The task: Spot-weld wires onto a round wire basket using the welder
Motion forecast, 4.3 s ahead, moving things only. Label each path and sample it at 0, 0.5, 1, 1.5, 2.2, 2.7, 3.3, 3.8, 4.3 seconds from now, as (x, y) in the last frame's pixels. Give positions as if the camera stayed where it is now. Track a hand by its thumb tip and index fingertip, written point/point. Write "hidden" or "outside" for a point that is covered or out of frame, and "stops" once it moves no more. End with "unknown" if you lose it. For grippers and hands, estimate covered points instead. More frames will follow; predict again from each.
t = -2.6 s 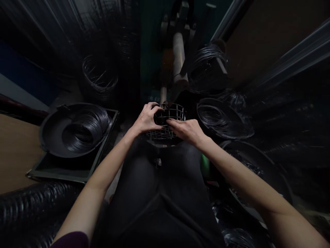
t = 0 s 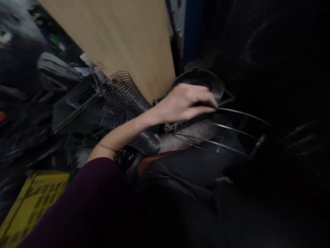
round wire basket with side rings: (219, 132) (96, 121) (90, 120) hidden hidden hidden hidden hidden hidden
round wire grid basket frame: hidden hidden hidden (270, 194) (280, 191) (280, 194) (298, 195) (279, 191) (287, 196)
single wire ring: hidden hidden hidden hidden hidden hidden (305, 199) (288, 196) (290, 195)
left hand: (215, 112)/(215, 113) (112, 132)/(113, 132) (121, 135)/(122, 130) (273, 160)/(270, 153) (286, 163)/(277, 155) (286, 161)/(280, 152) (288, 156)/(289, 146) (261, 163)/(267, 150) (257, 163)/(261, 151)

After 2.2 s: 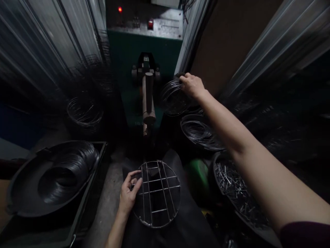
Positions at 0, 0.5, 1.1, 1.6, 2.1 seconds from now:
left hand: (142, 180)/(140, 174) (140, 179)/(139, 171) (133, 184)/(133, 173) (138, 193)/(134, 180) (138, 195)/(134, 182)
right hand: (182, 86)/(182, 83) (184, 88)/(187, 92) (163, 159)/(159, 157) (161, 163)/(155, 159) (177, 195)/(174, 176)

